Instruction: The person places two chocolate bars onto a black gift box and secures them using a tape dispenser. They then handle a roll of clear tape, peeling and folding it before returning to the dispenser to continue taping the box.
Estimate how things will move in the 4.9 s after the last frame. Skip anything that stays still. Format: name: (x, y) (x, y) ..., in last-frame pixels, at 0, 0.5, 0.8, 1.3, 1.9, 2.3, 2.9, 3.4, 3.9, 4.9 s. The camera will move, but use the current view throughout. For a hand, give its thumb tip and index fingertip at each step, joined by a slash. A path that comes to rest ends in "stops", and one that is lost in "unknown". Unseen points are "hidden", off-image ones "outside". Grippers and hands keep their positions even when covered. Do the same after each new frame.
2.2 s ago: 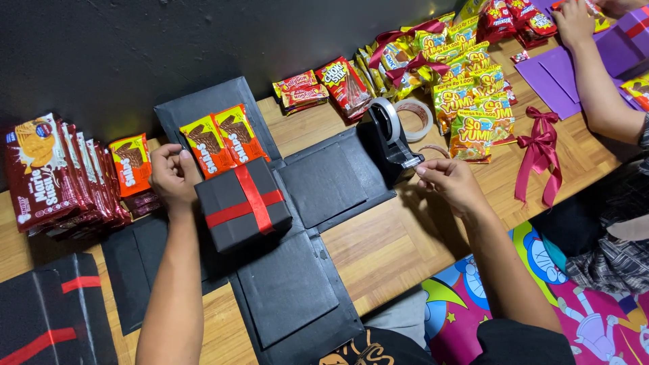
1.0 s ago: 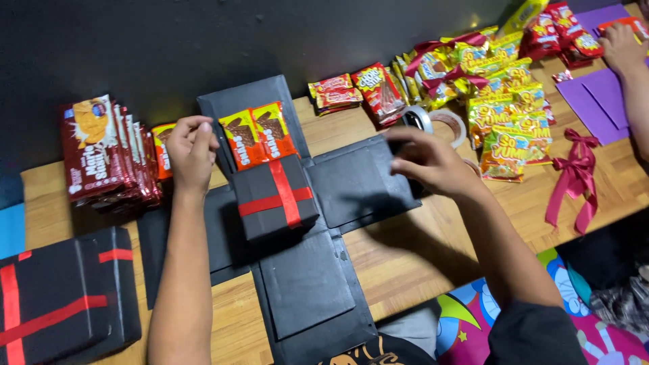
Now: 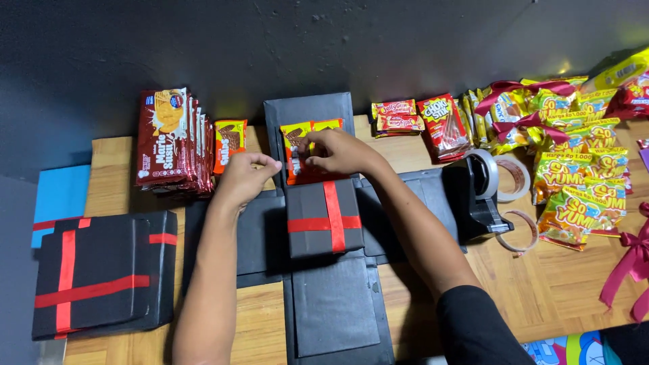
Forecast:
strip of clear tape: (292, 160) (288, 168) stops
right hand: (307, 161)/(300, 150) (307, 172)/(298, 171) (304, 172)/(293, 171) stops

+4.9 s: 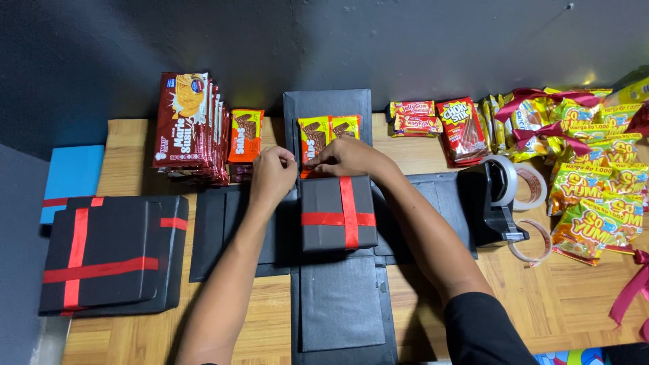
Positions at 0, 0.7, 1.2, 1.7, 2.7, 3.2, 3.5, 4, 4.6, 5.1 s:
strip of clear tape: hidden hidden (515, 217) (514, 216) (520, 241) (517, 239) (517, 241) (479, 254) (371, 136) (365, 139)
left hand: (290, 163)/(294, 162) (299, 153)/(298, 149) (301, 155)/(298, 152) (301, 155)/(298, 152) (301, 154)/(298, 150) (301, 153)/(299, 150) (301, 154)/(299, 150) (303, 153)/(299, 149) (299, 154)/(285, 135) (300, 156)/(286, 136)
right hand: (318, 170)/(310, 167) (484, 166)/(479, 160) (522, 226)/(522, 220) (514, 223)/(513, 218) (518, 249)/(530, 242) (516, 245)/(514, 244) (512, 244)/(513, 242) (480, 260)/(476, 247) (379, 156)/(365, 133) (373, 161)/(362, 139)

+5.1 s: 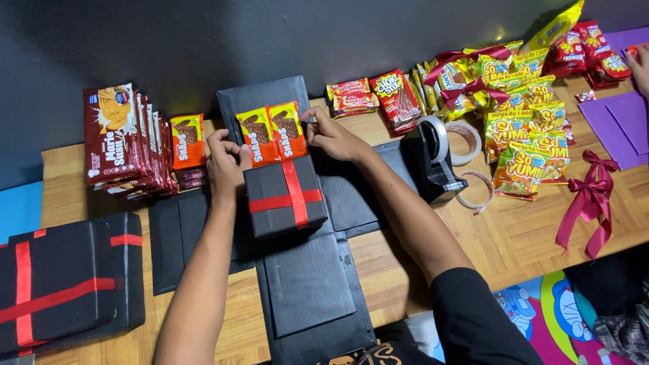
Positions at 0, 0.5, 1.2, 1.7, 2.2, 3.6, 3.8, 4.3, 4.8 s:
strip of clear tape: (303, 122) (301, 128) (309, 132) (308, 132) (309, 134) (311, 144) stops
left hand: (244, 149)/(226, 132) (259, 152)/(233, 135) (259, 151)/(232, 135) (261, 152)/(232, 134) (260, 151)/(232, 135) (253, 147)/(231, 133) stops
right hand: (316, 142)/(301, 121) (301, 145)/(297, 125) (312, 147)/(309, 125) (310, 148)/(310, 125) (311, 147)/(315, 126) (325, 140)/(320, 127) (320, 140)/(320, 123) (308, 145)/(320, 129) (311, 148)/(322, 131)

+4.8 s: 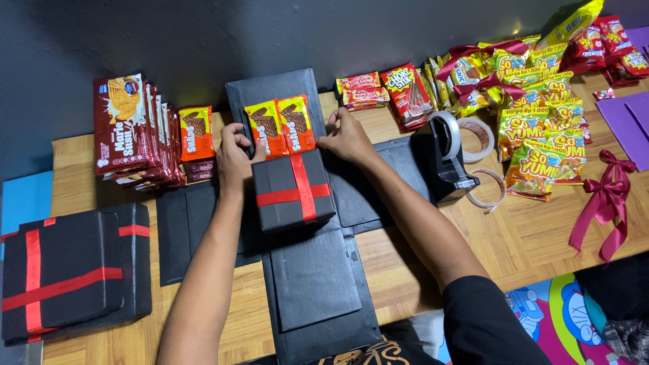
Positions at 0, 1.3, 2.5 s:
left hand: (262, 145)/(241, 128) (262, 145)/(243, 129) (213, 142)/(197, 125)

